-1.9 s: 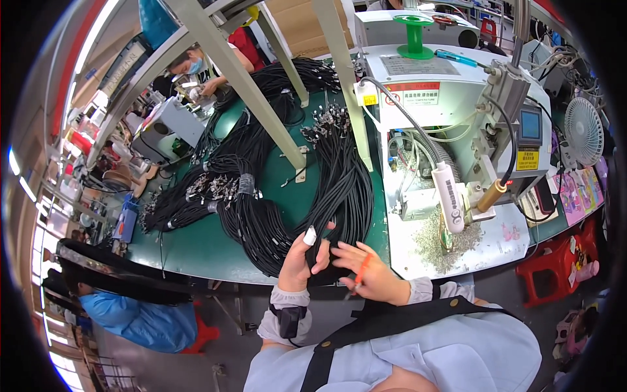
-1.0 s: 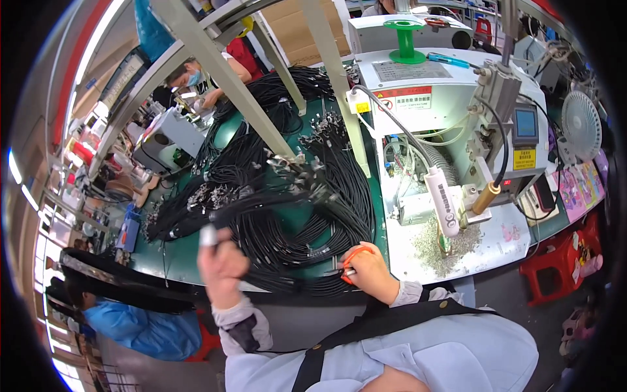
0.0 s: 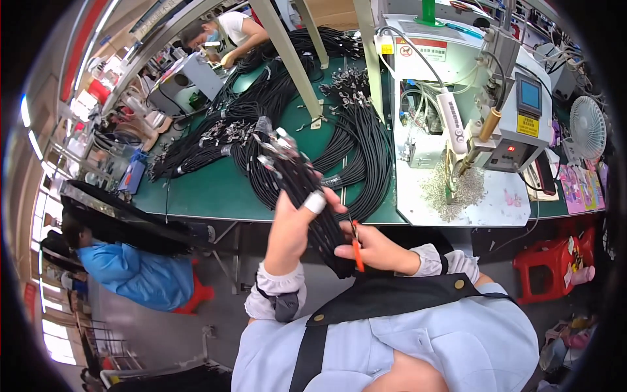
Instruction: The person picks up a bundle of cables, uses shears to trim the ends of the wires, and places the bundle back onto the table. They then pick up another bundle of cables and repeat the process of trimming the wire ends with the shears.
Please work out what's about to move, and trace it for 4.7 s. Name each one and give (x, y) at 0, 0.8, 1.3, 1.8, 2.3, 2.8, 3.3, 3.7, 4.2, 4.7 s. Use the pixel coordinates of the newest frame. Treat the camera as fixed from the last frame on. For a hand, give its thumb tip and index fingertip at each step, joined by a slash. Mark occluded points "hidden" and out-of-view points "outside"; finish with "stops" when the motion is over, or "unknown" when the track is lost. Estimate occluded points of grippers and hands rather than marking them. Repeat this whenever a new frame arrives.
bundle of black cables with metal connectors: (312, 208) (333, 207) (337, 202) (342, 200) (347, 203) (355, 207) (339, 203) (361, 220) (401, 223) (358, 263)
orange-handled shears: (357, 248) (375, 241) (384, 236) (390, 233) (387, 238) (394, 234) (394, 229) (420, 233) (479, 252) (427, 286)
left hand: (318, 192)/(312, 172) (352, 211)/(353, 190) (353, 207)/(356, 195) (363, 208)/(365, 201) (366, 207)/(365, 205) (372, 216)/(375, 211) (356, 199)/(360, 192) (380, 225)/(386, 221) (407, 235)/(415, 228) (430, 268)/(438, 248)
right hand: (335, 250)/(345, 249) (358, 239)/(352, 239) (366, 231)/(358, 224) (368, 224)/(362, 217) (370, 228)/(364, 226) (376, 224)/(370, 217) (388, 231)/(388, 230) (394, 241)/(398, 230) (444, 241)/(454, 201) (423, 280)/(410, 249)

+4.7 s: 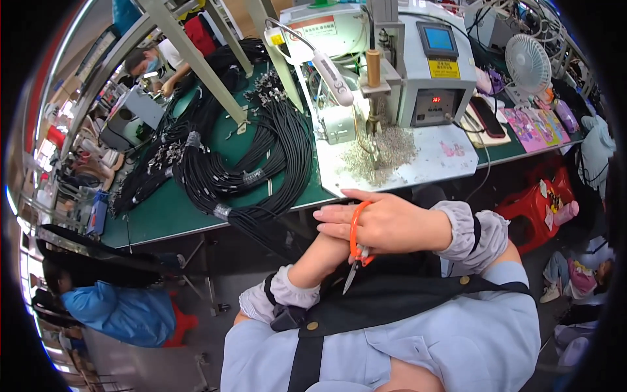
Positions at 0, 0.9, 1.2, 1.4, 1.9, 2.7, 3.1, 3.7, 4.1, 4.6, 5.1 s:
bundle of black cables with metal connectors: (289, 245) (332, 206) (338, 194) (338, 193) (338, 193) (347, 160) (353, 186) (352, 185) (343, 188) (343, 184) (339, 190)
orange-handled shears: (358, 250) (385, 201) (377, 209) (384, 206) (391, 195) (397, 180) (382, 154) (384, 156) (388, 175) (383, 187) (385, 200)
left hand: (367, 235)/(372, 214) (357, 205)/(354, 200) (357, 198)/(355, 195) (356, 200)/(355, 196) (359, 202)/(355, 194) (359, 161)/(359, 160) (358, 155)/(358, 157) (360, 155)/(361, 159) (361, 190)/(359, 182) (359, 191)/(355, 184) (359, 193)/(355, 188)
right hand: (353, 246)/(324, 214) (370, 195)/(368, 206) (370, 196)/(372, 195) (375, 196)/(377, 190) (373, 192)/(377, 195) (387, 177)/(388, 184) (376, 156)/(376, 160) (377, 158)/(377, 163) (379, 166)/(382, 171) (372, 183)/(370, 192) (381, 187)/(373, 173)

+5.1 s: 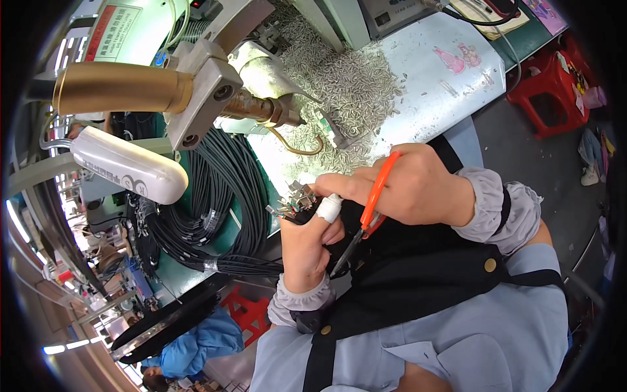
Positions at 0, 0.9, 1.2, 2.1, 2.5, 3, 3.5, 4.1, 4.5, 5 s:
bundle of black cables with metal connectors: (302, 208) (295, 214) (299, 172) (322, 204) (313, 203) (303, 210) (305, 209) (305, 206) (300, 210) (295, 207)
orange-handled shears: (370, 216) (367, 201) (376, 190) (341, 117) (353, 122) (373, 178) (384, 155) (366, 203) (370, 223) (382, 191)
left hand: (332, 197)/(324, 189) (325, 197)/(315, 188) (327, 170)/(323, 159) (308, 145)/(310, 138) (309, 152)/(313, 143) (339, 203)/(330, 187) (340, 201)/(325, 191) (332, 206)/(323, 193) (336, 210)/(325, 198) (331, 211)/(322, 193)
right hand: (359, 190)/(336, 178) (356, 217)/(378, 199) (357, 199)/(373, 196) (333, 127)/(338, 127) (336, 133)/(345, 132) (347, 192)/(343, 181) (356, 172)/(354, 184) (347, 203)/(347, 194) (364, 193)/(351, 191) (355, 207)/(364, 193)

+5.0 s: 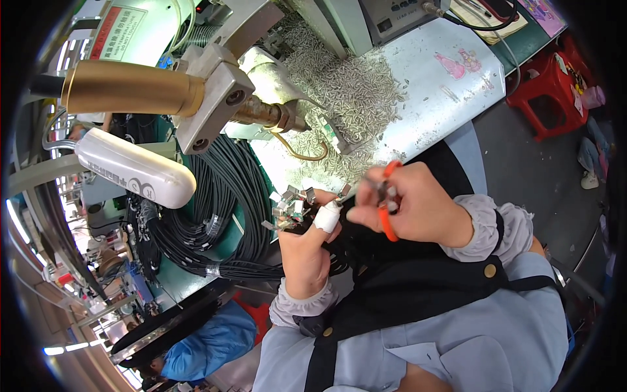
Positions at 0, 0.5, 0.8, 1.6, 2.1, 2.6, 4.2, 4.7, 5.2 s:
bundle of black cables with metal connectors: (298, 213) (291, 186) (319, 204) (316, 206) (306, 211) (308, 208) (298, 213) (322, 203) (321, 203)
orange-handled shears: (384, 196) (387, 190) (348, 120) (342, 122) (364, 175) (373, 210) (374, 207) (351, 118) (339, 116)
left hand: (334, 217)/(324, 199) (318, 184)/(317, 171) (307, 149)/(310, 139) (307, 152)/(312, 145) (339, 205)/(332, 193) (339, 210)/(330, 195) (338, 205)/(323, 193) (308, 148)/(309, 138) (309, 151)/(310, 142)
right hand: (358, 212)/(366, 199) (367, 204)/(388, 201) (337, 128)/(351, 133) (338, 137)/(342, 134) (354, 192)/(363, 176) (353, 204)/(350, 194) (368, 216)/(394, 210) (339, 129)/(352, 134) (339, 130)/(346, 131)

